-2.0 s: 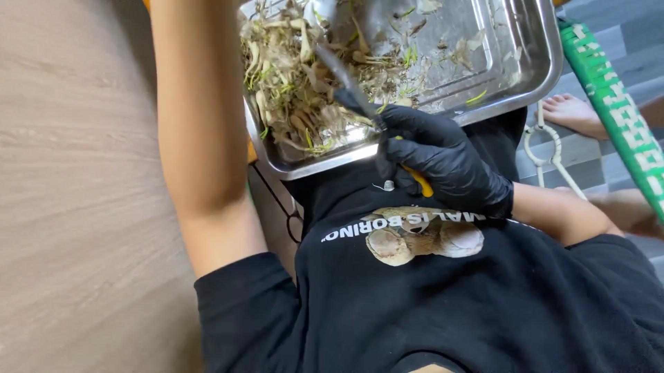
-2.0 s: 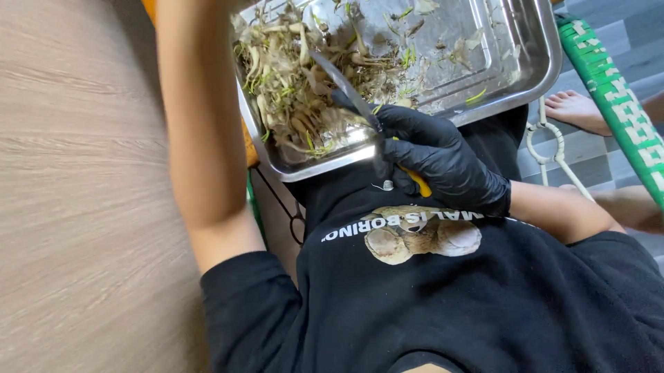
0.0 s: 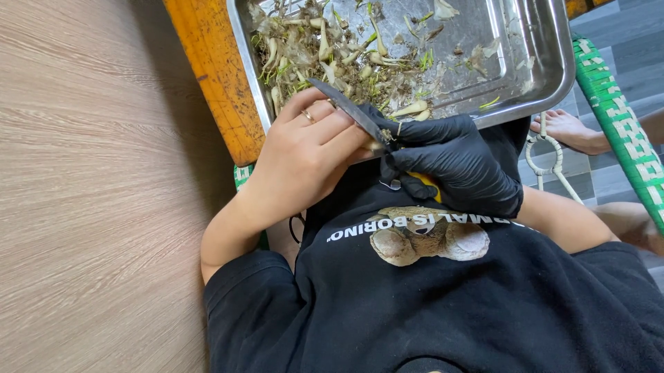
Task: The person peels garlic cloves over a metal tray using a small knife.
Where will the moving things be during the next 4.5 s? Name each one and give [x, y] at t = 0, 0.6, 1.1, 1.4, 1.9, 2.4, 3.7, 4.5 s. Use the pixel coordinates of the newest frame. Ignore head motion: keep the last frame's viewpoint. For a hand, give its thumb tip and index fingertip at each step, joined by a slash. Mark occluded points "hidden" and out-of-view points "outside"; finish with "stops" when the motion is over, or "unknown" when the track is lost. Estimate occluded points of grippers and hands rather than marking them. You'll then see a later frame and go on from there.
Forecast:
small knife with yellow handle: [380, 140] [383, 151] [387, 147] [389, 130] [400, 122] [403, 126] [425, 130] [407, 144]
sprouted garlic clove: [373, 144] hidden hidden hidden [367, 116] [372, 112] [403, 111] [389, 111]
left hand: [378, 148]/[371, 139] [361, 119]/[366, 110] [362, 126]/[363, 125] [380, 128]/[373, 122] [377, 124]/[379, 111] [373, 116]/[381, 107] [389, 129]/[398, 94] [390, 142]/[392, 89]
right hand: [387, 156]/[375, 129] [386, 168]/[377, 95] [389, 167]/[381, 110] [395, 152]/[391, 110] [407, 152]/[392, 107] [413, 155]/[391, 111] [417, 135]/[402, 98] [393, 162]/[395, 103]

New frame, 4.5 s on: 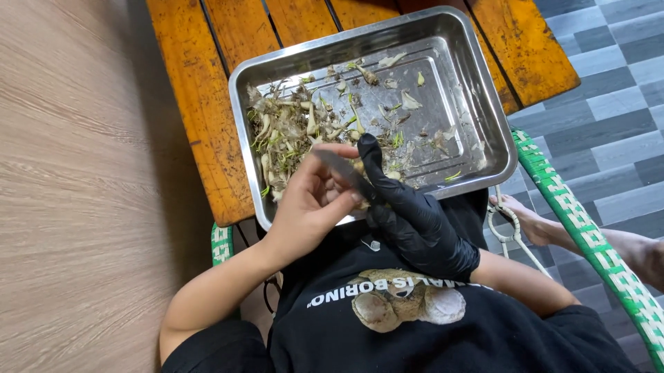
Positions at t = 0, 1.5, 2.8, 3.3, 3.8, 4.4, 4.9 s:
small knife with yellow handle: [371, 195] [373, 200] [369, 211] [381, 200] [404, 180] [385, 180] [380, 190]
sprouted garlic clove: [355, 169] [355, 178] [355, 188] [358, 192] [333, 165] hidden hidden
left hand: [357, 194]/[356, 151] [353, 192]/[360, 164] [345, 200]/[365, 167] [353, 196]/[364, 175] [330, 169]/[332, 145] [296, 178]/[303, 174] [306, 183]/[305, 166]
right hand: [361, 211]/[359, 162] [380, 219]/[368, 185] [374, 228]/[367, 184] [388, 207]/[372, 180] [391, 193]/[375, 161] [392, 195]/[380, 173] [386, 205]/[375, 179]

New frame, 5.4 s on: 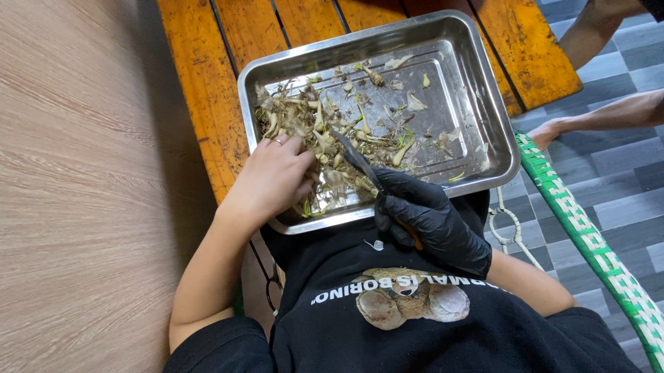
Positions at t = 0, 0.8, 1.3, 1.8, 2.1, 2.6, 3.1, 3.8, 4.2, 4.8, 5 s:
small knife with yellow handle: [378, 186] [379, 189] [378, 191] [377, 195] [372, 201] [371, 202] [368, 204] [375, 202] [379, 197] [368, 218] [360, 231]
sprouted garlic clove: hidden hidden hidden [349, 187] [352, 175] [355, 176] [353, 177] [352, 183] [352, 184] [354, 199] [349, 212]
left hand: [309, 183]/[307, 168] [333, 178]/[327, 171] [355, 189]/[353, 164] [358, 193]/[347, 177] [353, 185]/[350, 170] [354, 190]/[355, 163] [354, 190]/[346, 177] [357, 194]/[360, 178] [357, 194]/[364, 171] [342, 202]/[354, 202] [343, 209]/[351, 220]
right hand: [387, 202]/[375, 176] [385, 203]/[373, 175] [381, 206]/[370, 158] [380, 212]/[370, 175] [373, 221]/[367, 170] [377, 221]/[367, 173] [375, 218]/[365, 171] [380, 218]/[369, 173] [385, 215]/[374, 175] [370, 230]/[360, 184] [370, 234]/[357, 193]

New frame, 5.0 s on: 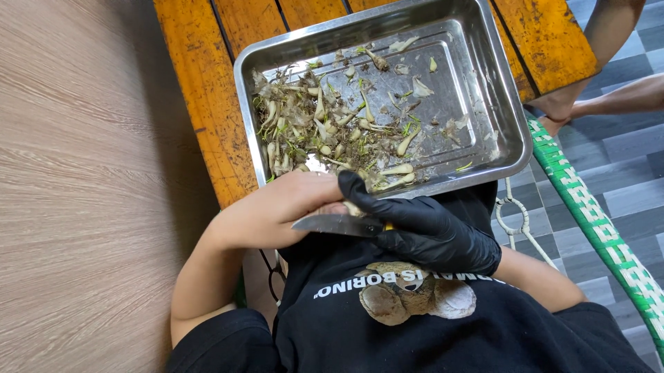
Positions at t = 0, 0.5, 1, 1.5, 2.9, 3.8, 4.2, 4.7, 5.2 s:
small knife with yellow handle: [365, 226] [368, 210] [370, 195] [373, 187] [377, 184] [398, 169] [393, 182] stops
sprouted garlic clove: [354, 208] [357, 201] [361, 194] [363, 188] hidden [373, 196] [341, 143] [356, 174] [364, 180]
left hand: [347, 205]/[356, 215] [352, 205]/[349, 216] [364, 204]/[351, 212] [365, 198]/[351, 204] [356, 174]/[356, 163] [374, 195]/[380, 182] [340, 162]/[333, 150] [359, 179]/[374, 161] [364, 189]/[379, 177]
right hand: [376, 229]/[363, 187] [379, 227]/[369, 195] [380, 205]/[373, 181] [382, 201]/[374, 178] [385, 200]/[368, 150] [387, 170]/[372, 141] [391, 190]/[370, 141] [391, 199]/[382, 164] [394, 197]/[383, 172]

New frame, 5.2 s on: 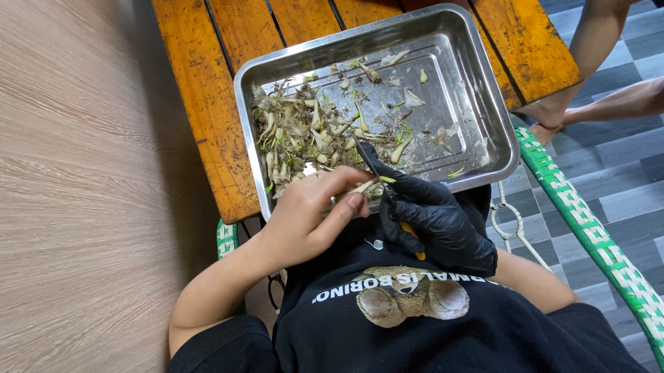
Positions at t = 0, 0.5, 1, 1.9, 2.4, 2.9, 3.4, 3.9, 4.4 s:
small knife with yellow handle: [387, 194] [395, 174] [406, 168] [391, 171] [384, 180] [380, 188] [371, 190] [373, 192] [410, 170]
sprouted garlic clove: hidden hidden hidden [295, 107] [333, 123] [344, 158] [352, 168] [361, 180] [371, 192]
right hand: [389, 205]/[378, 181] [390, 185]/[378, 139] [405, 173]/[383, 127] [382, 184]/[365, 154] [378, 186]/[364, 143] [379, 189]/[370, 134] [374, 209]/[362, 158] [375, 208]/[369, 177] [380, 190]/[369, 161]

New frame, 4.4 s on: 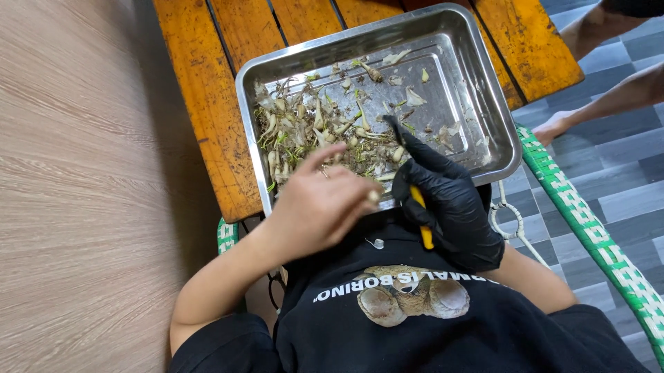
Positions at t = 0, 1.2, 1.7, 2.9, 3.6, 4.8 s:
small knife with yellow handle: [411, 174] [375, 193] [378, 190] [376, 194] [390, 179] [382, 183]
sprouted garlic clove: [372, 196] hidden [365, 179] hidden [354, 163] [352, 181]
left hand: [376, 202]/[373, 192] [357, 161]/[353, 168] [365, 172]/[360, 176] [358, 166]/[354, 176] [357, 165]/[354, 157] [364, 184]/[368, 162]
right hand: [382, 194]/[371, 165] [380, 204]/[370, 165] [378, 199]/[366, 171] [378, 208]/[367, 172] [388, 184]/[371, 152] [390, 184]/[374, 172]

